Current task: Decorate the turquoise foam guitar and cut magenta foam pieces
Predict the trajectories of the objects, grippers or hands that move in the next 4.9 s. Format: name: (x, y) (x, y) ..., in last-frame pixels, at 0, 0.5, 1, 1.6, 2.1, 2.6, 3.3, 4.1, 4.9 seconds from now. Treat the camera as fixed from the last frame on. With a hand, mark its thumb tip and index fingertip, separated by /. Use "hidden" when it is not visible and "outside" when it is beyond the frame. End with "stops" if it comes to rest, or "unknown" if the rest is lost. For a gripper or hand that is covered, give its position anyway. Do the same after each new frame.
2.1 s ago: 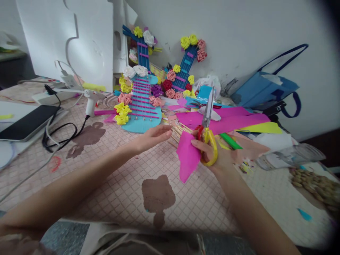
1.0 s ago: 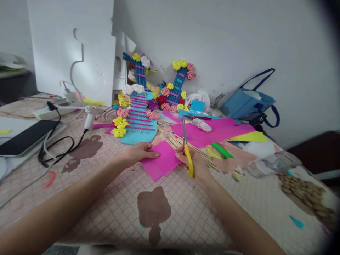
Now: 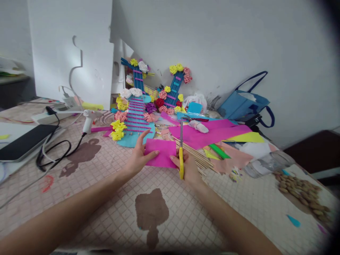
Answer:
red and yellow handled scissors: (181, 149) (185, 148) (169, 170) (167, 171) (166, 170) (168, 168) (171, 167) stops
small magenta foam piece: (161, 153) (158, 147) (145, 132) (142, 129) (143, 130) (147, 133) (147, 133) (145, 131) (149, 135)
left hand: (161, 152)/(150, 131) (160, 153)/(160, 143) (145, 135)/(145, 129) (140, 131)/(139, 124) (141, 131)/(139, 124) (144, 134)/(143, 128) (145, 136)/(144, 128) (144, 135)/(142, 127) (148, 140)/(146, 131)
right hand: (170, 156)/(175, 154) (173, 155)/(176, 153) (178, 170)/(155, 183) (176, 167)/(154, 187) (176, 165)/(157, 189) (179, 163)/(156, 184) (181, 161)/(160, 185) (180, 164)/(165, 186) (181, 162)/(166, 185)

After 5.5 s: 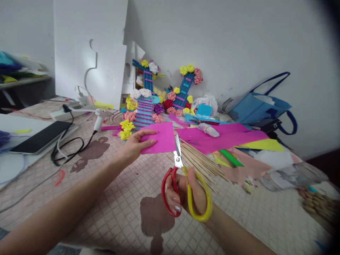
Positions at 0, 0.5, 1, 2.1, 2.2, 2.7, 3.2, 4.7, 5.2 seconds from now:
red and yellow handled scissors: (180, 169) (180, 168) (181, 168) (183, 165) (184, 165) (186, 164) (193, 157) (180, 162) (186, 159)
small magenta foam piece: (159, 137) (159, 138) (159, 140) (163, 145) (163, 147) (164, 148) (164, 148) (163, 189) (160, 192)
left hand: (157, 142)/(156, 133) (158, 143)/(157, 134) (158, 144)/(156, 135) (160, 149)/(160, 140) (162, 151)/(161, 142) (163, 153)/(163, 143) (162, 152)/(162, 144) (161, 189)/(169, 183) (158, 193)/(167, 186)
right hand: (191, 167)/(168, 188) (192, 166)/(174, 188) (192, 167)/(168, 186) (193, 163)/(172, 182) (193, 162)/(173, 182) (195, 161)/(177, 181) (199, 158)/(184, 172) (172, 174)/(176, 169) (191, 163)/(193, 157)

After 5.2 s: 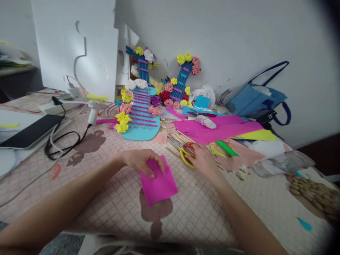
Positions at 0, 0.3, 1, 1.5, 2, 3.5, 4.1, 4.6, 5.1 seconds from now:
small magenta foam piece: (158, 181) (159, 180) (168, 159) (171, 154) (170, 154) (167, 170) (167, 160) (170, 167) (171, 158)
left hand: (156, 183)/(165, 176) (155, 182)/(166, 174) (162, 158)/(163, 143) (164, 153)/(161, 149) (161, 150)/(163, 146) (166, 159)/(168, 161) (161, 153)/(160, 154) (167, 160)/(167, 155) (163, 144)/(167, 148)
right hand: (188, 154)/(190, 148) (171, 164)/(173, 162) (179, 155)/(184, 151) (182, 152)/(185, 148) (182, 151)/(181, 147) (170, 163)/(170, 159) (182, 153)/(181, 155) (173, 159)/(172, 161) (180, 155)/(173, 154)

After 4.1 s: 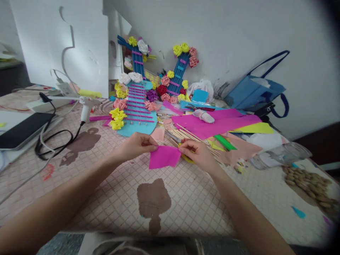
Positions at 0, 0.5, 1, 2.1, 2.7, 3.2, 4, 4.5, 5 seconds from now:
small magenta foam piece: (165, 157) (167, 164) (168, 154) (161, 149) (162, 155) (162, 156) (161, 148) (165, 157) (168, 154)
left hand: (158, 149)/(157, 150) (164, 156)/(164, 151) (160, 140)/(164, 144) (166, 147)/(166, 144) (163, 142)/(162, 148) (162, 149)/(162, 149) (155, 139)/(156, 137) (160, 148)/(160, 146) (160, 146)/(160, 147)
right hand: (179, 148)/(178, 151) (171, 154)/(169, 157) (178, 151)/(170, 150) (167, 154)/(172, 158) (169, 153)/(169, 153) (173, 146)/(173, 152) (168, 153)/(172, 138) (175, 149)/(174, 151) (176, 148)/(177, 147)

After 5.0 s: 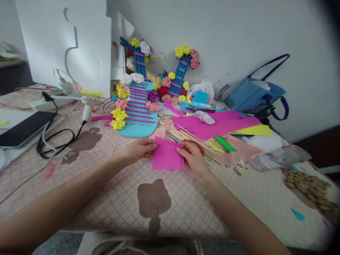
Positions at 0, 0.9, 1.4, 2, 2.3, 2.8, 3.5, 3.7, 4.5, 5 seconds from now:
small magenta foam piece: (168, 154) (170, 155) (166, 156) (167, 159) (166, 159) (167, 158) (164, 164) stops
left hand: (161, 146)/(161, 147) (160, 145)/(161, 143) (161, 145)/(160, 144) (165, 154)/(167, 146) (163, 150)/(164, 144) (164, 150)/(163, 144) (165, 155)/(164, 159) (162, 154)/(164, 154) (164, 154)/(165, 148) (168, 159)/(170, 149)
right hand: (176, 148)/(178, 148) (180, 148)/(180, 145) (178, 147)/(178, 146) (171, 152)/(172, 155) (176, 149)/(176, 152) (174, 149)/(175, 151) (171, 153)/(170, 158) (173, 151)/(172, 156) (175, 150)/(171, 149) (168, 157)/(167, 159)

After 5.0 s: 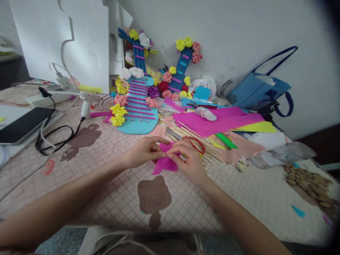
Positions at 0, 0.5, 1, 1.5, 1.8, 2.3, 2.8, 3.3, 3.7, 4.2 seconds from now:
small magenta foam piece: (165, 159) (167, 159) (165, 160) (165, 156) (164, 158) (165, 161) (164, 163) stops
left hand: (168, 156)/(170, 145) (169, 157)/(172, 146) (162, 146)/(163, 142) (164, 144)/(164, 144) (164, 156)/(166, 149) (172, 157)/(166, 157) (167, 151)/(168, 155) (165, 152)/(165, 159) stops
right hand: (168, 154)/(167, 157) (181, 144)/(180, 155) (169, 154)/(172, 159) (172, 151)/(171, 154) (168, 153)/(166, 143) (167, 152)/(170, 160) (168, 150)/(162, 160) (167, 151)/(160, 164) stops

